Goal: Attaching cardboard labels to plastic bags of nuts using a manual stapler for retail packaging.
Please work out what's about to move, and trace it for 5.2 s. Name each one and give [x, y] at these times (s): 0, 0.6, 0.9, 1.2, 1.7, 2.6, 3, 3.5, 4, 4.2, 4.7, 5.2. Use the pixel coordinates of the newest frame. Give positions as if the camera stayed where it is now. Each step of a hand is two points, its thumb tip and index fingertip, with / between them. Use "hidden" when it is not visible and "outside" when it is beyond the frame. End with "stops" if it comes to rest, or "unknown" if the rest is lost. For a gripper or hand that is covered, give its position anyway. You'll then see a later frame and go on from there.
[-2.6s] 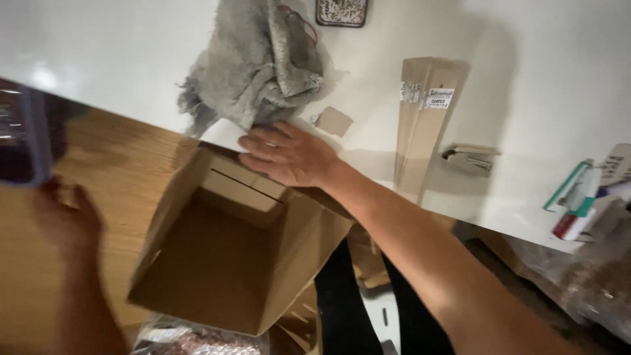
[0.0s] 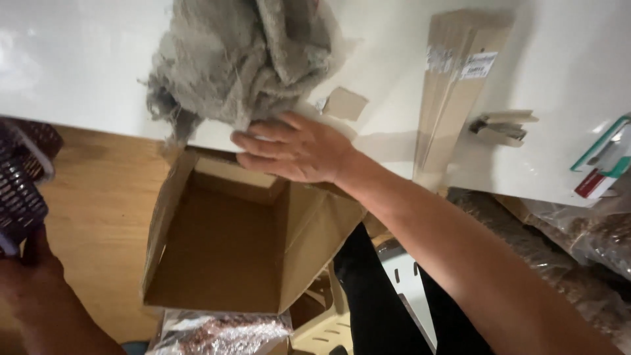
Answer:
purple plastic basket: [15, 192] outside [8, 297] [323, 161] outside [225, 242] outside outside outside stops
stack of cardboard strips: [452, 99] [452, 99] [452, 99] [452, 99] [452, 99] [452, 99] [452, 99] [452, 99] [452, 99] [452, 99] [446, 117] [451, 73]
pile of small nut bags: hidden outside outside [243, 79] [382, 65] [623, 42] stops
white plastic chair: [406, 286] [406, 286] [406, 286] [406, 286] [406, 286] [406, 286] [406, 286] [406, 286] [406, 286] [466, 279] [395, 260] [381, 221]
left hand: [46, 219]/[9, 223] [90, 324]/[47, 334] outside [335, 344]/[315, 333] outside outside/[296, 330] [117, 349]/[70, 346] outside/[14, 245] [168, 316]/[161, 296] [307, 312]/[303, 277] [468, 172]/[477, 148] [470, 138]/[483, 112]
right hand: [280, 145]/[238, 151] [273, 157]/[241, 154] [291, 237]/[289, 207] [418, 308]/[415, 268] outside outside/[417, 309] [355, 335]/[342, 277] [371, 293]/[364, 263] [447, 252]/[440, 237] [469, 236]/[463, 227] [443, 223]/[443, 225] [479, 185]/[477, 188]

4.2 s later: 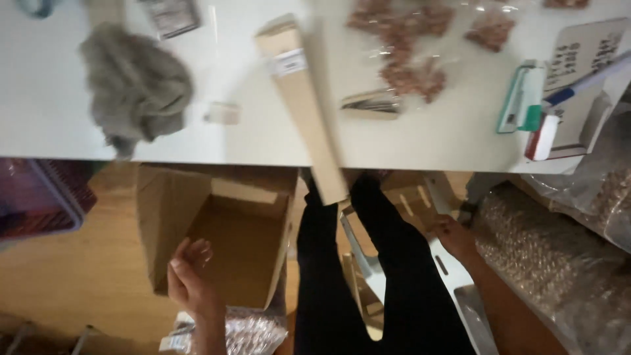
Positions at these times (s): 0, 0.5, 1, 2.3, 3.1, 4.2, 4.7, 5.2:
beige stapler: [372, 105] [372, 105] [372, 105] [351, 108] outside [428, 101] [395, 153] [391, 160]
stack of cardboard strips: [304, 108] [303, 107] [294, 70] [283, 89] [279, 71] [281, 130] [294, 178] [295, 167]
pile of small nut bags: [419, 35] [419, 35] [419, 35] [419, 35] outside [470, 35] stops
white plastic chair: [434, 271] [386, 273] [353, 232] hidden hidden hidden hidden hidden
left hand: [175, 263]/[187, 243] [346, 151]/[312, 126] [318, 120]/[309, 97] [302, 116]/[301, 90] [303, 107]/[297, 78] [300, 144]/[296, 120] [312, 212]/[282, 196] [293, 199]/[285, 206]
right hand: [434, 226]/[434, 218] [447, 224]/[449, 226] [473, 177]/[475, 180] [356, 130]/[366, 110] outside [410, 125]/[437, 94] [411, 162]/[406, 155] [399, 159]/[395, 156]

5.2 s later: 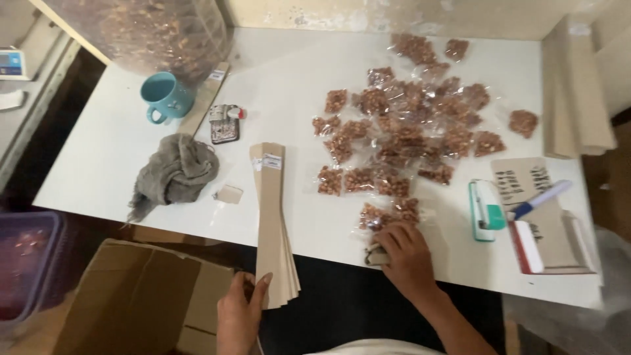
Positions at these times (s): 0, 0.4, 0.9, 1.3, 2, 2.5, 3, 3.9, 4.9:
beige stapler: [379, 256] [379, 253] [383, 205] [395, 170] [366, 147] [413, 155] [353, 173] [357, 149] [331, 142]
labelled cardboard strip: [270, 222] [248, 211] [328, 110] [339, 117] [334, 110] [287, 114] [312, 129] [253, 126] [307, 130]
small clear bag of nuts: [375, 217] [374, 217] [370, 235] [354, 214] [349, 198] [316, 205] [330, 214] [316, 218] [327, 217]
small clear bag of nuts: hidden hidden hidden hidden hidden hidden [327, 204] [315, 209] [327, 208]
left hand: [268, 276]/[257, 290] [249, 275]/[244, 281] [330, 199]/[339, 194] [349, 188]/[355, 179] [342, 184]/[339, 181] [310, 196]/[314, 188] [305, 176]/[321, 186] [301, 199]/[307, 198] [315, 196]/[326, 207]
right hand: [385, 252]/[377, 239] [385, 252]/[377, 239] [371, 222]/[369, 209] [365, 185]/[374, 164] [377, 114]/[349, 128] [395, 163]/[415, 159] [337, 182]/[349, 185] [356, 149]/[355, 134] [331, 130]/[326, 147]

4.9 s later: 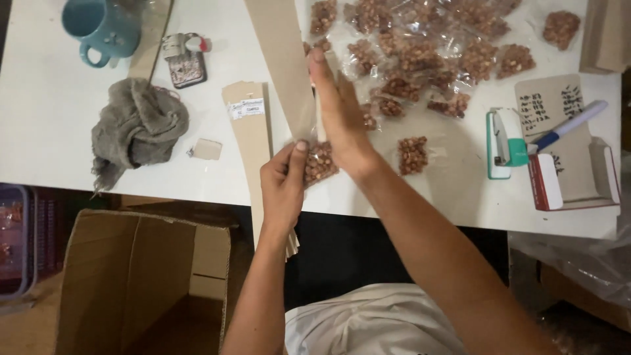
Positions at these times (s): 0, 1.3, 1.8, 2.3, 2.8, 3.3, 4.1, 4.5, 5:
beige stapler: [317, 74] [315, 122] [282, 95] [334, 72] [297, 79] [310, 71] [325, 81] [326, 72] [415, 50]
labelled cardboard strip: [284, 59] [274, 95] [248, 92] [233, 99] [246, 97] [287, 87] [290, 93] [315, 87] [303, 94]
small clear bag of nuts: [320, 170] [313, 192] [307, 193] [311, 191] [314, 192] [320, 181] [337, 195] [347, 193] [354, 200]
small clear bag of nuts: hidden hidden hidden [293, 142] [299, 157] [316, 147] hidden hidden hidden
small clear bag of nuts: hidden hidden hidden hidden hidden hidden [323, 143] [334, 152] [330, 144]
left hand: [304, 147]/[317, 159] [263, 148]/[296, 149] [289, 161]/[301, 172] [261, 151]/[263, 143] [272, 140]/[282, 166] [293, 141]/[298, 137] [304, 126]/[312, 132] [316, 134]/[321, 147] [307, 124]/[302, 118]
right hand: [316, 57]/[311, 82] [301, 140]/[313, 134] [262, 81]/[290, 121] [299, 106]/[322, 118] [273, 92]/[286, 108] [301, 47]/[321, 67] [307, 98]/[318, 90] [322, 39]/[327, 90] [374, 65]/[385, 75]

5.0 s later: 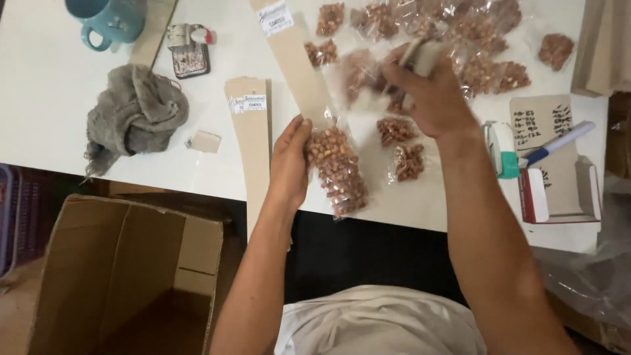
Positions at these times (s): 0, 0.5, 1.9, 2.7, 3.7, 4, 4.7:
beige stapler: [420, 59] [365, 57] [381, 54] [369, 38] [408, 50] [366, 57] [363, 48]
labelled cardboard strip: [306, 94] [317, 96] [345, 108] [329, 103] [332, 134] [338, 127] [352, 135]
small clear bag of nuts: [349, 202] [356, 206] [368, 212] [363, 209] [374, 230] [374, 230] [380, 233]
small clear bag of nuts: [357, 75] [344, 137] [364, 162] hidden hidden hidden hidden
small clear bag of nuts: hidden hidden hidden [351, 102] [334, 124] [343, 138] [361, 160]
small clear bag of nuts: hidden hidden hidden hidden [384, 66] [336, 106] [358, 139]
left hand: [308, 124]/[302, 118] [323, 117]/[320, 147] [349, 118]/[360, 126] [303, 93]/[319, 91] [316, 100]/[318, 104] [303, 88]/[327, 91] [349, 111]/[356, 104]
right hand: [379, 71]/[389, 82] [340, 64]/[343, 77] [385, 12]/[377, 71] [348, 55]/[358, 55] [400, 59]/[414, 53] [346, 74]/[371, 88] [372, 3]/[347, 35]

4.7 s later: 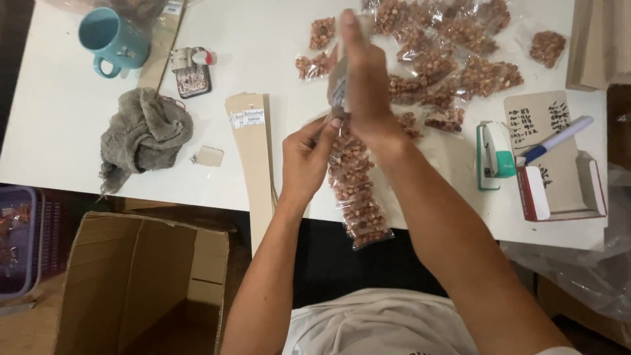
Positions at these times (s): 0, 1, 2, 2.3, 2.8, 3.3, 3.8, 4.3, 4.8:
beige stapler: [343, 64] [344, 74] outside [358, 68] [441, 130] [400, 204] [412, 150] [426, 103] [416, 89]
stack of cardboard strips: [256, 176] [262, 183] [283, 153] [284, 169] [302, 174] stops
labelled cardboard strip: [347, 143] [236, 23] stops
labelled cardboard strip: hidden hidden hidden hidden hidden [303, 179] [316, 60] [329, 39] [319, 11]
pile of small nut bags: [439, 54] [439, 54] [409, 34] [412, 37] [457, 75] stops
small clear bag of nuts: hidden hidden hidden hidden [414, 159] [395, 164] [377, 182] [371, 161] [366, 156]
left hand: [335, 122]/[344, 115] [284, 157]/[264, 131] [300, 153]/[294, 126] [300, 155]/[295, 129] [316, 181]/[294, 152] [298, 230]/[284, 244] [340, 152]/[354, 151] [368, 136]/[378, 118] [349, 136]/[356, 118]
right hand: [346, 24]/[328, 53] [342, 83]/[349, 63] outside [356, 82]/[335, 52] [432, 143]/[440, 113] [408, 193]/[403, 187] [385, 163]/[393, 154] [389, 115]/[396, 92] [377, 105]/[388, 71]

